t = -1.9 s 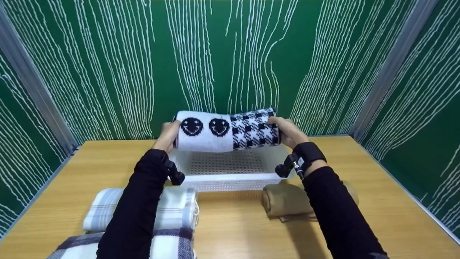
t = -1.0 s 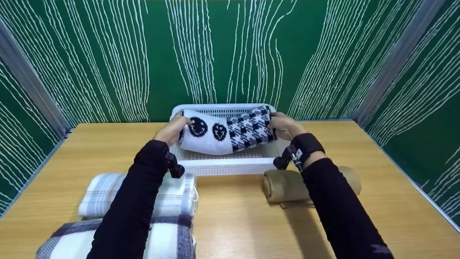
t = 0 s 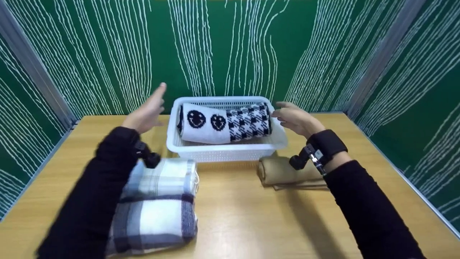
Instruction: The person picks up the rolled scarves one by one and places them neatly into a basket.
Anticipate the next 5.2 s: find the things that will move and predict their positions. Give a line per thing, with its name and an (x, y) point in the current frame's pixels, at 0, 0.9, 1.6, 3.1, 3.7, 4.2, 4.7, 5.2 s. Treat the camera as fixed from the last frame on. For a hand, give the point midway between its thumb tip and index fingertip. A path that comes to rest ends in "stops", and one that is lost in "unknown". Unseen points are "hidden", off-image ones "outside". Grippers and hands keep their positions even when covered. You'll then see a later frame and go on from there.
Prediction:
dark purple and white plaid scarf: (129, 226) (129, 226) (132, 223) (190, 188) (230, 134) (228, 114) (230, 125) (229, 129)
left hand: (172, 86) (72, 196) (93, 205) (143, 173) (183, 119) (186, 100) (193, 111) (196, 113)
right hand: (284, 109) (234, 192) (195, 203) (251, 163) (287, 118) (279, 100) (278, 112) (275, 115)

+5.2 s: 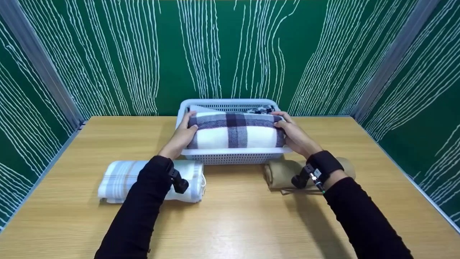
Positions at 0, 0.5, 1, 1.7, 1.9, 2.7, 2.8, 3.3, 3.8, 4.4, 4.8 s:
light blue and white plaid scarf: (152, 181) (152, 181) (152, 181) (152, 181) (152, 181) (152, 181) (152, 181) (153, 181) (153, 183) (153, 193) (165, 190)
left hand: (203, 115) (206, 123) (208, 132) (205, 127) (188, 123) (114, 169) (116, 170) (129, 166) (136, 170) (129, 182) (134, 181)
right hand: (283, 118) (279, 124) (277, 131) (277, 131) (281, 127) (228, 169) (224, 172) (209, 170) (199, 170) (204, 175) (221, 173)

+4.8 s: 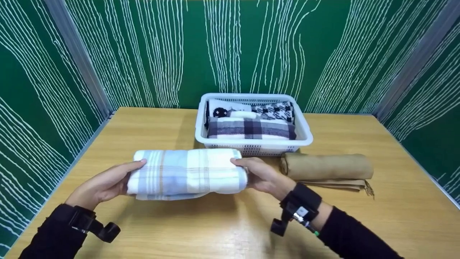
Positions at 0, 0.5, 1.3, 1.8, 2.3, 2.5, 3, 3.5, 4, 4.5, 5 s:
light blue and white plaid scarf: (188, 173) (224, 161) (260, 99) (256, 94) (254, 95) (252, 98) (251, 103) (250, 105) (253, 102) stops
left hand: (159, 163) (192, 151) (220, 91) (220, 88) (222, 93) (221, 96) (222, 102) (220, 104) (213, 94) (259, 149) (288, 163)
right hand: (239, 161) (277, 148) (316, 95) (308, 89) (303, 91) (301, 92) (295, 99) (297, 102) (344, 98) (384, 143) (381, 157)

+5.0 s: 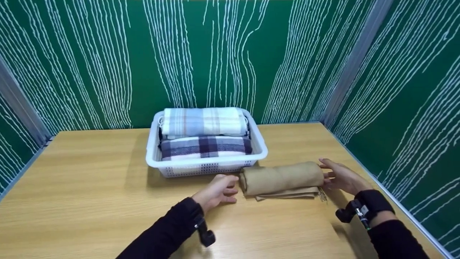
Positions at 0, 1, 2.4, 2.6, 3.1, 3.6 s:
tan rolled scarf: (282, 179) (282, 186) (211, 142) (206, 139) stops
left hand: (245, 177) (261, 183) (181, 139) stops
right hand: (329, 162) (320, 175) (254, 131) (247, 127) (246, 130) (245, 131)

